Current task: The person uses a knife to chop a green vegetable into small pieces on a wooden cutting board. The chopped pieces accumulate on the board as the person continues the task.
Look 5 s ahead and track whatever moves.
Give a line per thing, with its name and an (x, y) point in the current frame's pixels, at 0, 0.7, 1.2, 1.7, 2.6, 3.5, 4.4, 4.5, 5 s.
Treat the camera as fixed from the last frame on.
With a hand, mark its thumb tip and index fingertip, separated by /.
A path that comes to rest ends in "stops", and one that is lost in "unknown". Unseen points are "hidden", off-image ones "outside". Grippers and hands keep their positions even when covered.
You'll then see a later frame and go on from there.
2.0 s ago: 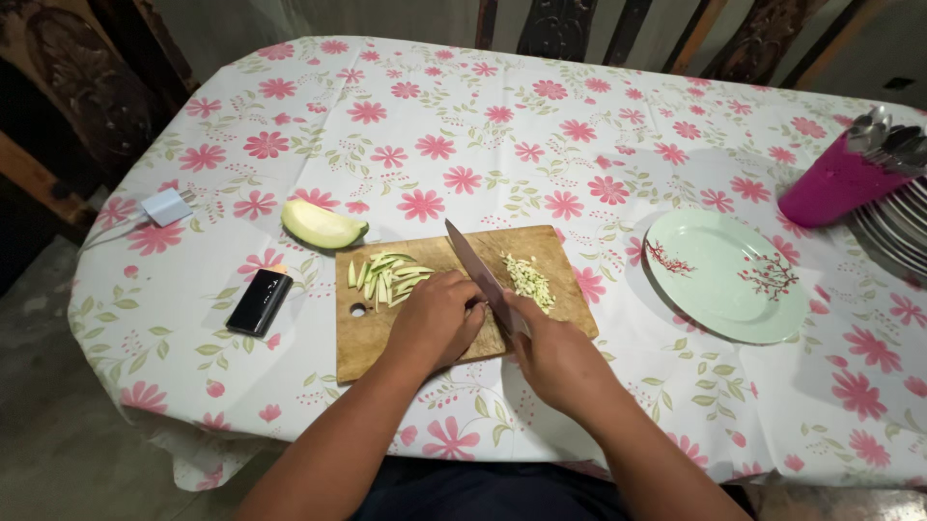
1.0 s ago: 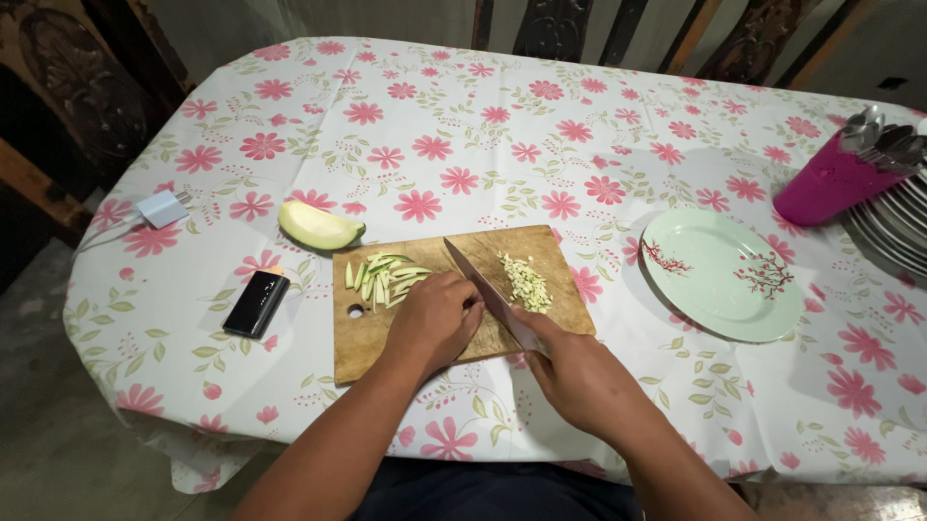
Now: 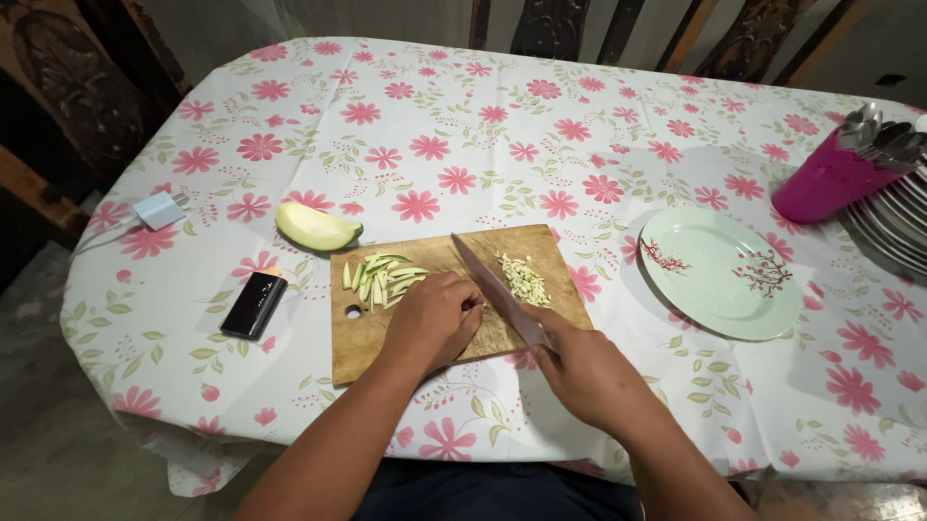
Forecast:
large kitchen knife: (501, 298) (484, 287) (506, 295) (488, 295) (495, 298) (502, 299) (492, 303) (491, 302) (487, 294)
right hand: (534, 351)/(525, 302) (513, 345)/(509, 300) (538, 351)/(532, 302) (518, 353)/(513, 302) (529, 353)/(520, 304) (537, 351)/(528, 303) (526, 359)/(519, 311) (520, 357)/(513, 306) (521, 347)/(515, 301)

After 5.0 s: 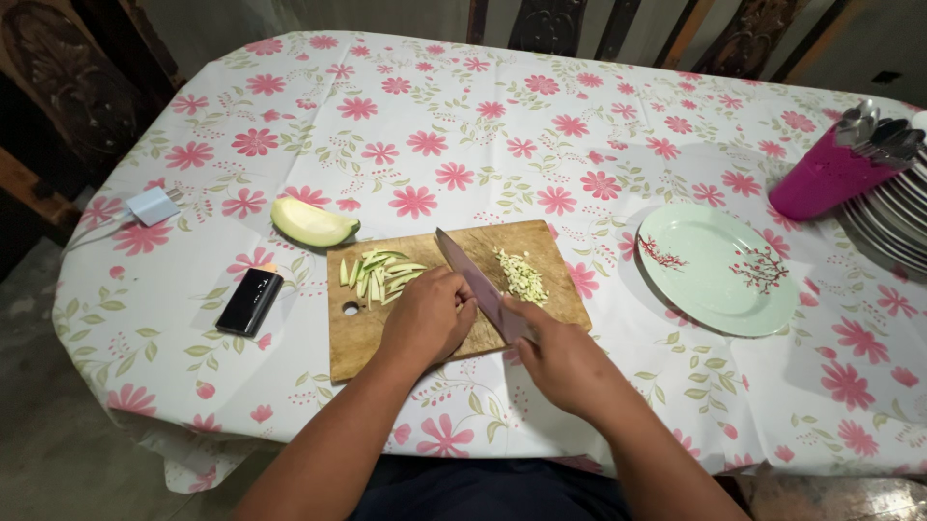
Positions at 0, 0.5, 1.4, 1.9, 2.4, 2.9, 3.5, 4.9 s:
large kitchen knife: (484, 291) (495, 294) (502, 288) (516, 285) (504, 291) (495, 292) (502, 289) (492, 290)
bunch of green vegetable strips: (404, 271) (405, 271) (407, 271) (463, 286) (472, 296) stops
left hand: (474, 303)/(463, 303) (455, 286)/(457, 278) (413, 277)/(405, 265) (468, 296)/(476, 288) (474, 305)/(477, 296) (470, 308)/(480, 298) (473, 305)/(474, 297) (471, 305)/(472, 297)
right hand: (519, 343)/(512, 297) (530, 350)/(523, 303) (535, 343)/(527, 295) (544, 346)/(553, 304) (538, 342)/(538, 301) (533, 345)/(527, 310) (539, 341)/(535, 303) (534, 347)/(527, 310)

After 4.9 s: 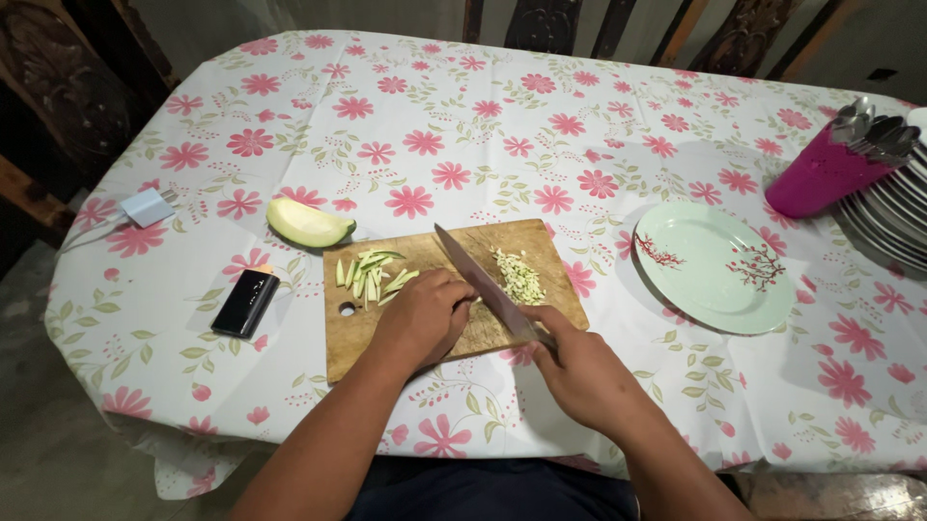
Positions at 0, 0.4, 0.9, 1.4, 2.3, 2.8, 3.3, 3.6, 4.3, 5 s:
right hand: (531, 347)/(524, 309) (516, 336)/(515, 302) (542, 342)/(538, 306) (533, 347)/(526, 312) (534, 343)/(532, 306) (532, 350)/(525, 311) (521, 334)/(518, 300) (537, 346)/(531, 309) (513, 334)/(505, 298) (533, 347)/(525, 309)

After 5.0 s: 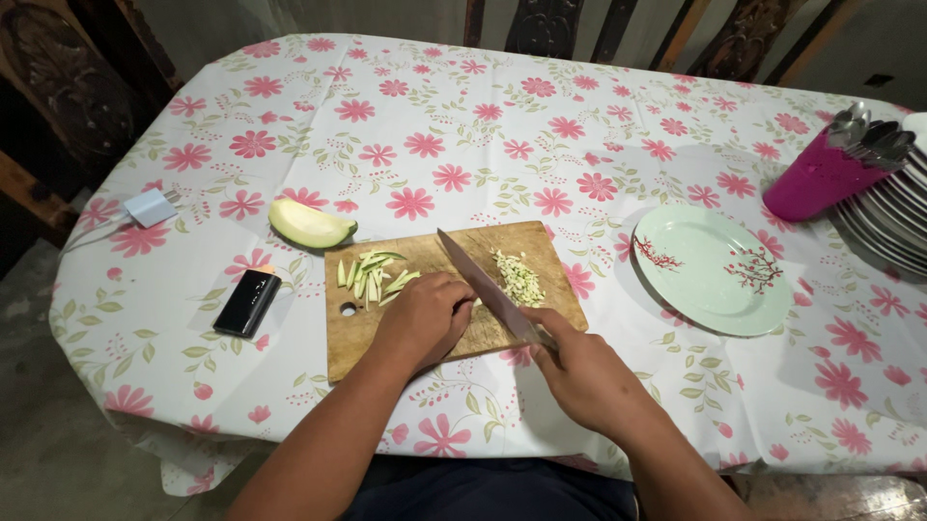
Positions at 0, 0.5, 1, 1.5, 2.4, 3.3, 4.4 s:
large kitchen knife: (491, 294) (485, 288) (491, 290) (487, 292) (493, 290) (481, 282) (470, 279)
right hand: (533, 348)/(525, 310) (524, 347)/(517, 305) (533, 349)/(529, 311) (528, 351)/(520, 309) (531, 346)/(526, 310) (518, 337)/(510, 298) (508, 338)/(499, 300)

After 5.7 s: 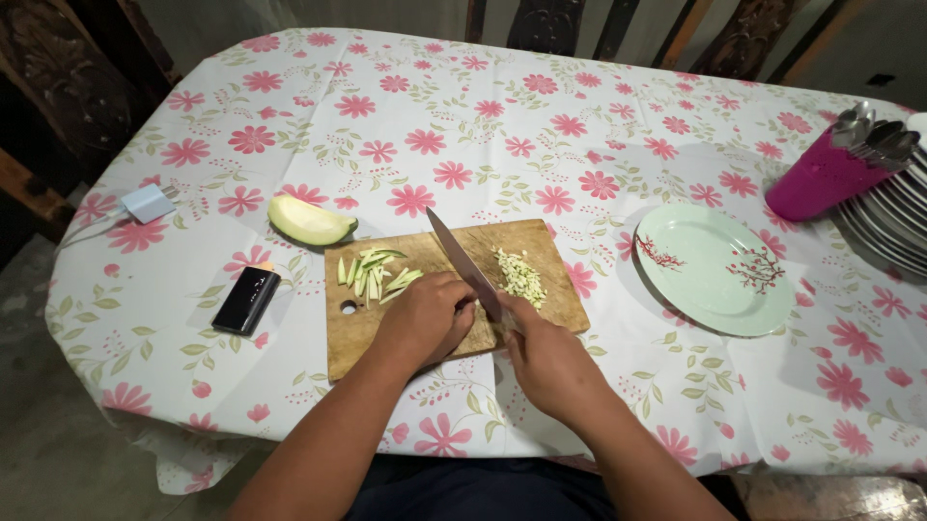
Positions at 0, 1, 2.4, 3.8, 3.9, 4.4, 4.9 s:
right hand: (510, 334)/(505, 298) (526, 349)/(517, 307) (516, 346)/(508, 300) (516, 344)/(511, 303) (517, 345)/(512, 303) (500, 334)/(496, 293) (525, 343)/(517, 300)

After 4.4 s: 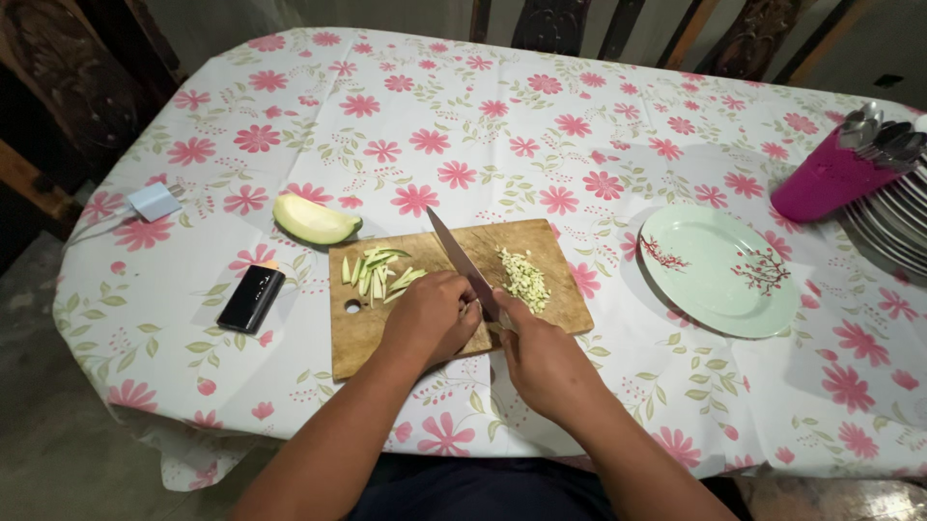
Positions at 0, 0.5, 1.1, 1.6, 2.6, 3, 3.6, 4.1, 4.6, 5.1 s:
large kitchen knife: (472, 275) (490, 285) (474, 281) (492, 290) (471, 276) (491, 289) (487, 290) (482, 285) (488, 287) (485, 292)
right hand: (504, 333)/(500, 292) (529, 342)/(521, 299) (513, 340)/(505, 297) (534, 343)/(524, 300) (508, 334)/(501, 298) (534, 347)/(525, 303) (529, 347)/(519, 301) (518, 345)/(514, 300) (527, 341)/(519, 298) (529, 350)/(514, 298)

